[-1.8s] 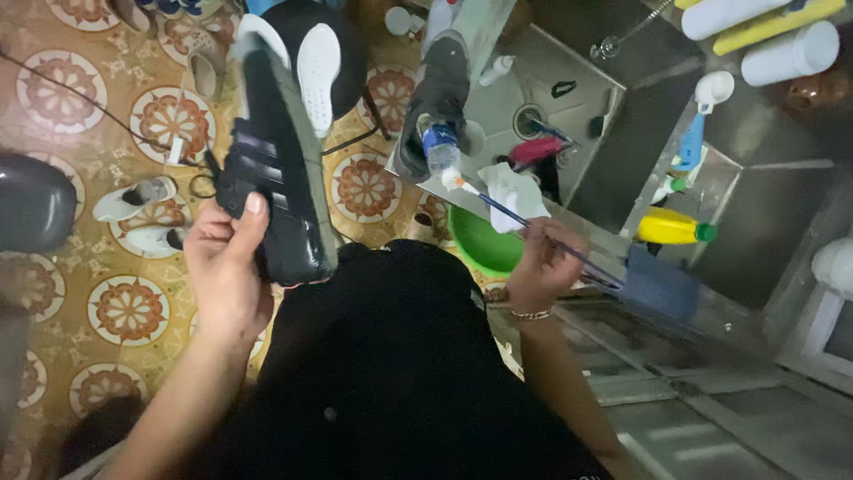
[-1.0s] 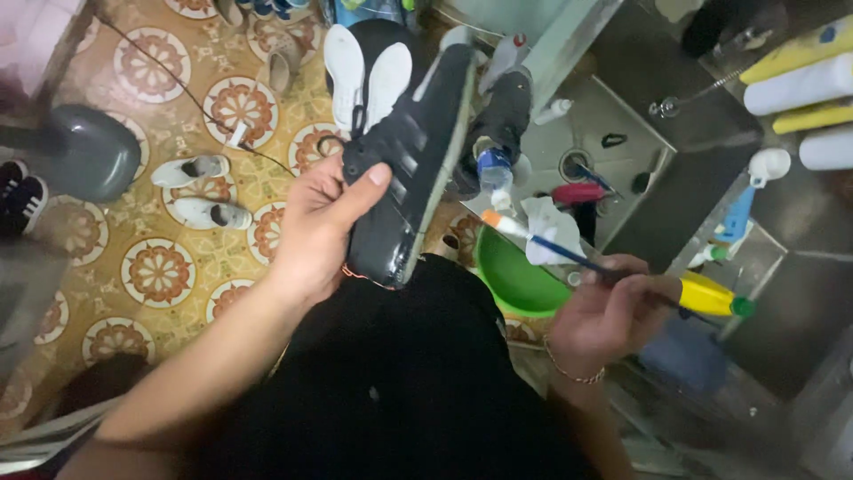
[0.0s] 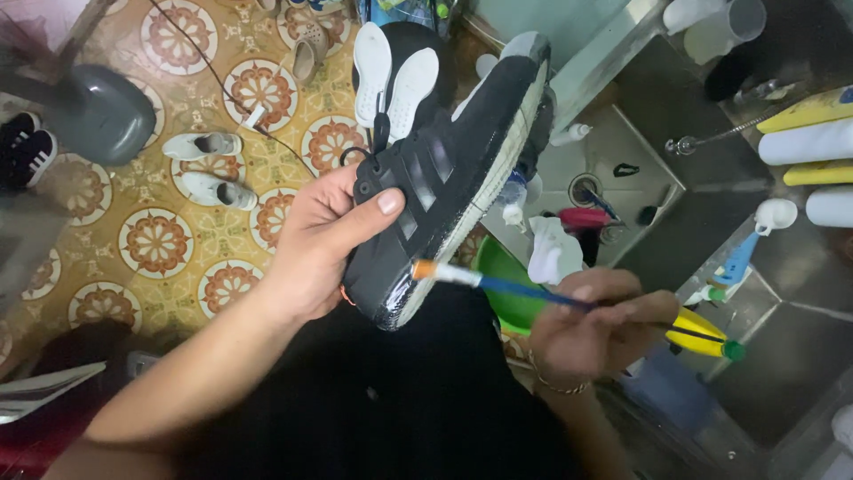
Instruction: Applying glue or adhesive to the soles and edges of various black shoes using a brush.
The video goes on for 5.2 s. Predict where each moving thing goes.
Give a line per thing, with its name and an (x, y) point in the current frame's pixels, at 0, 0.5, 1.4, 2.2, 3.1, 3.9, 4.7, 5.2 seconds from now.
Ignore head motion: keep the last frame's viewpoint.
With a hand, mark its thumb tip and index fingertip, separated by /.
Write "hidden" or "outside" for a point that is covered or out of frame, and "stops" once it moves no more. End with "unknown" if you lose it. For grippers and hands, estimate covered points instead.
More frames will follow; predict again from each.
black striped sneaker with cream underside: (444, 187) (441, 196) (438, 196) (429, 195) (415, 180) (409, 198) (386, 180) (397, 184)
blue-handled paintbrush: (562, 301) (574, 308) (588, 280) (543, 324) (568, 276) (585, 270) (587, 289) (531, 242)
left hand: (395, 200)/(418, 182) (392, 203)/(417, 184) (390, 207)/(411, 191) (373, 200)/(398, 191) (355, 182)/(390, 170) (354, 194)/(392, 178) (334, 179)/(362, 174) (349, 181)/(375, 173)
right hand: (609, 331)/(610, 316) (616, 335)/(631, 322) (623, 291)/(646, 299) (583, 337)/(616, 334) (610, 305)/(640, 312) (599, 291)/(623, 289) (578, 269)/(590, 277) (521, 217)/(523, 215)

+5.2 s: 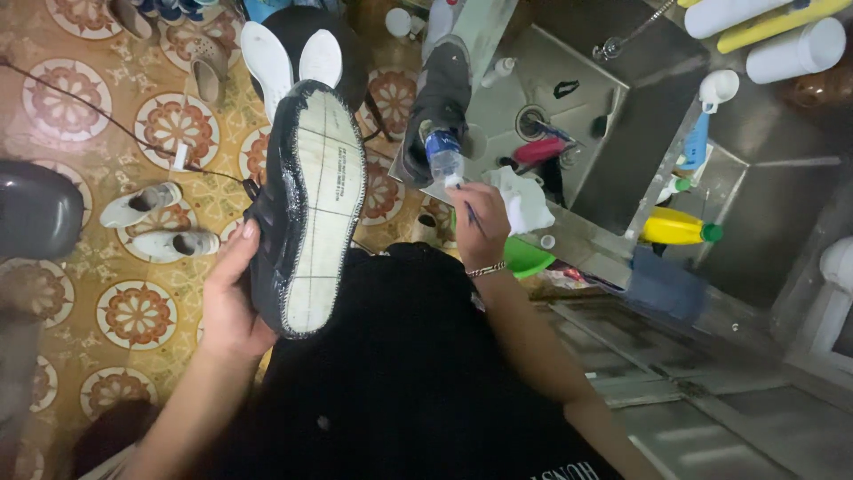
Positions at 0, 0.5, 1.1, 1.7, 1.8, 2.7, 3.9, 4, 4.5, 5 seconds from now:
black striped sneaker with cream underside: (307, 209) (315, 203) (351, 196) (382, 236) (379, 243) (343, 239) (293, 198) (293, 197) (291, 187) (276, 205)
blue-handled paintbrush: (472, 215) (501, 220) (550, 237) (550, 239) (549, 230) (483, 313) (423, 334) (432, 312) (505, 252) (554, 255)
left hand: (251, 225)/(280, 206) (259, 218)/(289, 210) (296, 194)/(335, 186) (326, 219)/(361, 210) (323, 226)/(365, 215) (277, 234)/(317, 215) (226, 214)/(272, 189) (226, 211)/(274, 190) (219, 200)/(273, 183) (224, 218)/(264, 207)
right hand: (455, 193)/(455, 191) (487, 211)/(492, 214) (559, 238)/(572, 241) (594, 252)/(614, 246) (576, 239)/(597, 240) (517, 323)/(554, 324) (435, 346)/(466, 342) (451, 322)/(482, 316) (530, 250)/(558, 264) (542, 237)/(556, 246)

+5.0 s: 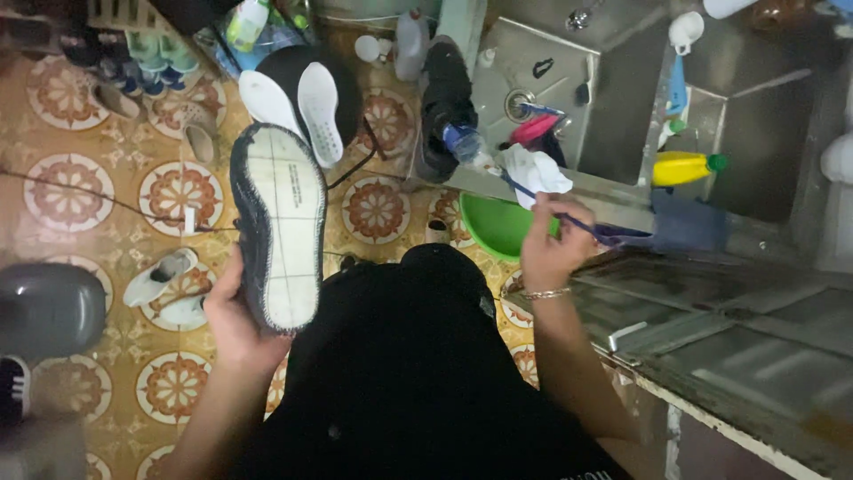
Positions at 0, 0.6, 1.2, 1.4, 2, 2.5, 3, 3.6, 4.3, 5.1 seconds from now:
black striped sneaker with cream underside: (280, 227) (301, 231) (340, 205) (353, 194) (381, 158) (402, 143) (378, 152) (356, 161) (333, 157) (331, 161)
blue-handled paintbrush: (554, 213) (508, 191) (539, 215) (552, 218) (567, 216) (525, 199) (520, 211) (520, 210) (495, 271) (482, 291)
left hand: (233, 249)/(269, 231) (255, 253)/(287, 235) (297, 225)/(330, 213) (313, 208)/(344, 200) (340, 159)/(367, 148) (344, 159)/(395, 153) (316, 178)/(366, 168) (291, 192)/(342, 171) (268, 199)/(318, 171) (274, 202)/(312, 174)
right hand: (538, 199)/(554, 204) (492, 181)/(496, 171) (539, 218)/(546, 210) (576, 228)/(586, 224) (594, 225)/(599, 221) (576, 193)/(573, 185) (574, 205)/(577, 191) (589, 229)/(589, 205) (601, 273)/(560, 262) (568, 292)/(537, 282)

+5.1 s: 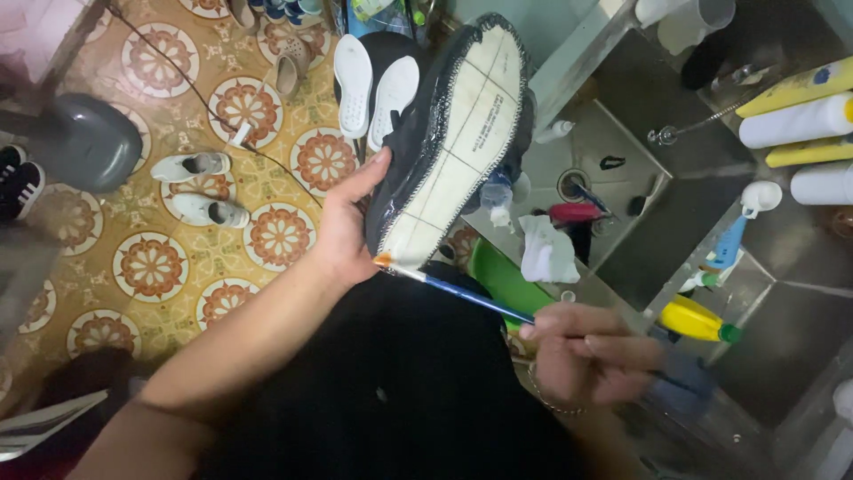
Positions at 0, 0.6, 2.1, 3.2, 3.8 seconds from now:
black striped sneaker with cream underside: (446, 143) (445, 141) (408, 157) (374, 168) (523, 146)
blue-handled paintbrush: (530, 320) (566, 294) (491, 314) (552, 267) (809, 351)
left hand: (382, 153)/(422, 146) (379, 152)/(421, 143) (343, 161)/(391, 158) (323, 164)/(361, 156) (528, 147)/(542, 128)
right hand: (614, 361)/(590, 337) (639, 310)/(644, 307) (581, 355)/(590, 336) (561, 312)/(587, 299) (829, 374)/(849, 372)

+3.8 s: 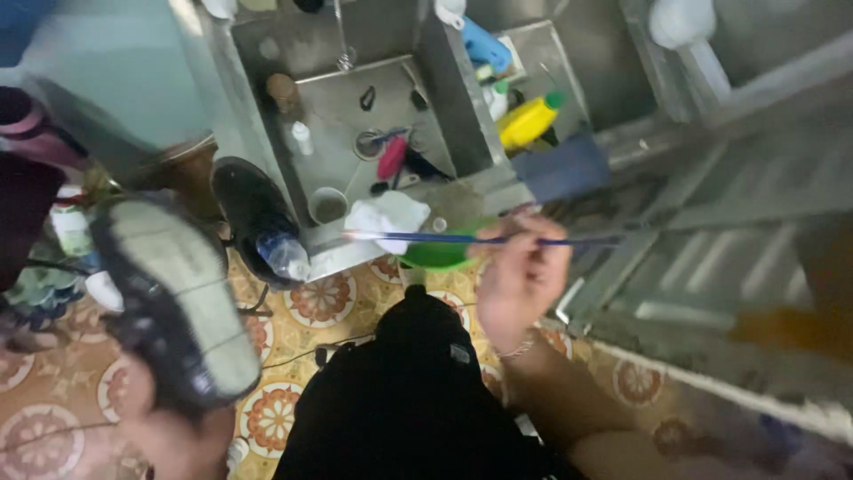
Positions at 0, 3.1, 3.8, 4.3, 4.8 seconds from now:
black striped sneaker with cream underside: (176, 304) outside hidden hidden hidden
blue-handled paintbrush: (482, 240) hidden (292, 332) (223, 332) (230, 323)
black sneaker with grey toe and orange heel stripes: hidden outside (61, 477) outside outside
left hand: (115, 364)/(137, 308) outside outside outside outside

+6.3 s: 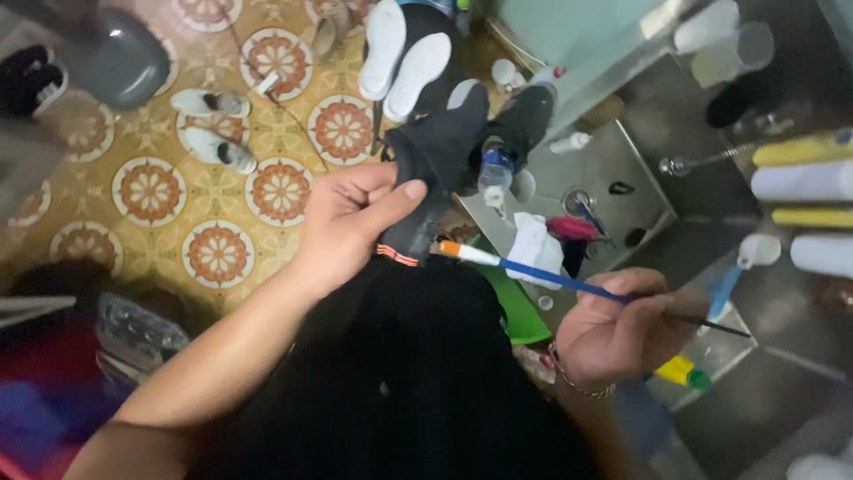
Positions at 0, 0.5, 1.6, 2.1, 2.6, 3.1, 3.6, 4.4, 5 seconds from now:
blue-handled paintbrush: (586, 288) (589, 270) (588, 250) (579, 263) (574, 276) (586, 245) (587, 236) (577, 265) (584, 265)
black sneaker with grey toe and orange heel stripes: (433, 167) (413, 170) (383, 177) (376, 178) (379, 177) (388, 166) (390, 161) (388, 157) (380, 150)
left hand: (414, 190)/(409, 209) (410, 200)/(412, 221) (393, 203)/(384, 237) (385, 197)/(380, 229) (387, 199)/(379, 236) (392, 210)/(399, 214) (385, 221)/(392, 226) (381, 231)/(389, 228) (382, 234)/(378, 234)
right hand: (641, 296)/(653, 288) (629, 274)/(647, 262) (652, 242)/(669, 221) (620, 273)/(635, 263) (623, 287)/(647, 279) (625, 259)/(649, 234) (635, 253)/(659, 225) (607, 268)/(670, 258) (628, 258)/(654, 251)

